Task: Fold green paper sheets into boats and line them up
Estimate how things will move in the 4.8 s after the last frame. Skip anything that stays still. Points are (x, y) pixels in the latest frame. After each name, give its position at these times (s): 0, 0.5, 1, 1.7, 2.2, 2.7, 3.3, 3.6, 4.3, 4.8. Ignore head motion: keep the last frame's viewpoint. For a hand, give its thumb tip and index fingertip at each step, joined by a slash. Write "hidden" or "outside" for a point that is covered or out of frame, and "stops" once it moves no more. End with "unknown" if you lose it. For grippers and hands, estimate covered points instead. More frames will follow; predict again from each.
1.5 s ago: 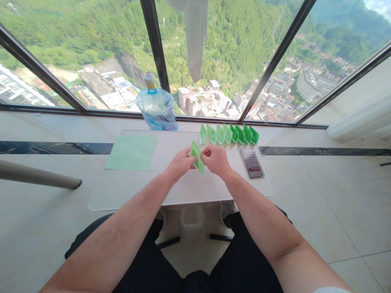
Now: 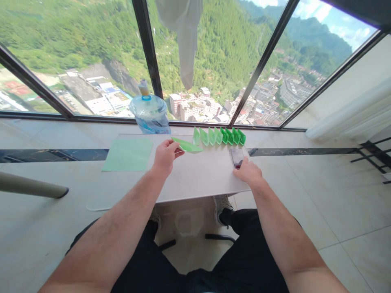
light green paper boat: (187, 146) (139, 127) (136, 128) (206, 153) (237, 148) (243, 151) stops
smartphone: (238, 157) (182, 166) (159, 145) (162, 147) stops
left hand: (181, 144)/(179, 144) (128, 131)/(125, 132) (123, 132)/(119, 132) (199, 151)/(199, 149) (201, 154)/(200, 151) (203, 157)/(202, 155) (203, 158)/(202, 155) (203, 157)/(202, 156) (203, 158)/(202, 155) (192, 155)/(192, 154)
right hand: (236, 170)/(245, 158) (182, 184)/(190, 163) (150, 161)/(163, 145) (215, 159)/(215, 151) (242, 159)/(241, 162) (246, 159)/(246, 161) (244, 158)/(245, 160) (245, 158)/(245, 160) (241, 160)/(244, 159) (201, 160)/(204, 164)

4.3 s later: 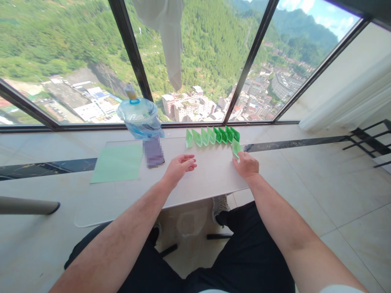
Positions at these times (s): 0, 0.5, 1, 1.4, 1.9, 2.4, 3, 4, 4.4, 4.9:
left hand: (196, 161)/(195, 158) (184, 159)/(184, 157) (120, 164)/(114, 157) (113, 172)/(101, 168) (112, 171)/(100, 162) (112, 170)/(100, 161) (112, 170)/(101, 162) (113, 169)/(101, 164) (115, 167)/(96, 163) (98, 164)/(100, 164)
right hand: (236, 159)/(239, 157) (194, 163)/(199, 167) (126, 180)/(134, 173) (122, 182)/(132, 175) (129, 181)/(137, 177) (135, 176)/(140, 176) (146, 157)/(150, 152) (127, 185)/(125, 180) (127, 185)/(123, 183) (127, 185)/(123, 183)

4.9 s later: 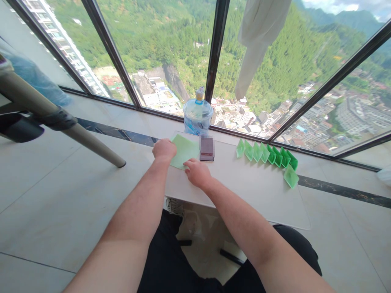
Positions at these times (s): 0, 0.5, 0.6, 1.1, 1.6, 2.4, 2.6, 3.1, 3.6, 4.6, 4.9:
light green paper sheet: (185, 151) (183, 150) (183, 150) (189, 160) (230, 167) (237, 166) (241, 170) (240, 166) stops
left hand: (172, 146)/(171, 145) (170, 144)/(170, 145) (172, 144)/(171, 145) (168, 147)/(169, 148) (225, 155)/(221, 160) (237, 165)/(233, 164) (236, 168)/(235, 164) (232, 169)/(232, 164) (238, 162)/(232, 163) (235, 161)/(230, 162) (235, 162)/(230, 162)
right hand: (186, 170)/(183, 167) (194, 154)/(199, 148) (196, 151)/(202, 146) (206, 156)/(208, 159) (250, 165)/(253, 168) (255, 169)/(250, 168) (258, 170)/(254, 168) (257, 174)/(253, 164) (254, 167)/(251, 167) stops

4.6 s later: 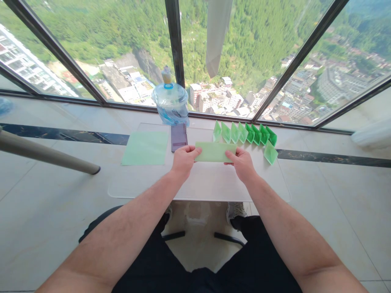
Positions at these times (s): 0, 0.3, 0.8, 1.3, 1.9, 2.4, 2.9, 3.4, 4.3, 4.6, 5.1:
light green paper sheet: (216, 152) (216, 153) (215, 153) (215, 152) (215, 153) (213, 162) (219, 165) (218, 164) (211, 171) (210, 176) (210, 169)
left hand: (204, 148)/(201, 151) (204, 149)/(201, 150) (203, 149)/(202, 149) (203, 148)/(201, 149) (203, 148)/(201, 149) (205, 151)/(202, 153) (217, 148)/(211, 151) (212, 142)/(208, 147) (215, 152)/(210, 157) (218, 157)/(212, 163) (213, 156)/(208, 161)
right hand: (225, 152)/(223, 149) (225, 152)/(224, 150) (225, 152)/(224, 150) (225, 152)/(223, 150) (224, 152)/(223, 150) (225, 148)/(221, 147) (220, 144)/(224, 149) (224, 142)/(225, 147) (216, 148)/(217, 148) (215, 152)/(219, 157) (218, 153)/(221, 156)

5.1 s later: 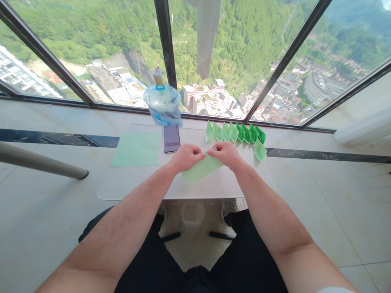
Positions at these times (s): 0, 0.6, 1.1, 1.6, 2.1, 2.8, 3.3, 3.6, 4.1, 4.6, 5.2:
light green paper sheet: (202, 168) (209, 157) (208, 164) (206, 165) stops
left hand: (204, 155)/(200, 160) (190, 151)/(188, 156) (200, 168)/(205, 166) (201, 168)/(203, 162) (201, 168)/(203, 162) (201, 168)/(203, 162) (200, 167)/(206, 162) stops
right hand: (209, 151)/(212, 154) (219, 147)/(221, 150) (211, 159)/(213, 159) (213, 161)/(207, 160) (213, 165)/(205, 163) stops

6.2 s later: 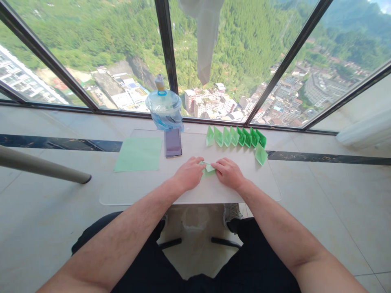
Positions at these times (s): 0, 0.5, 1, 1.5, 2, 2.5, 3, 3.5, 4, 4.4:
right hand: (217, 169)/(210, 166) (222, 169)/(210, 165) (215, 168)/(210, 168) (216, 168)/(210, 168) (219, 169)/(211, 169) (224, 167)/(214, 166) (226, 167)/(215, 166) (217, 169)/(210, 164) stops

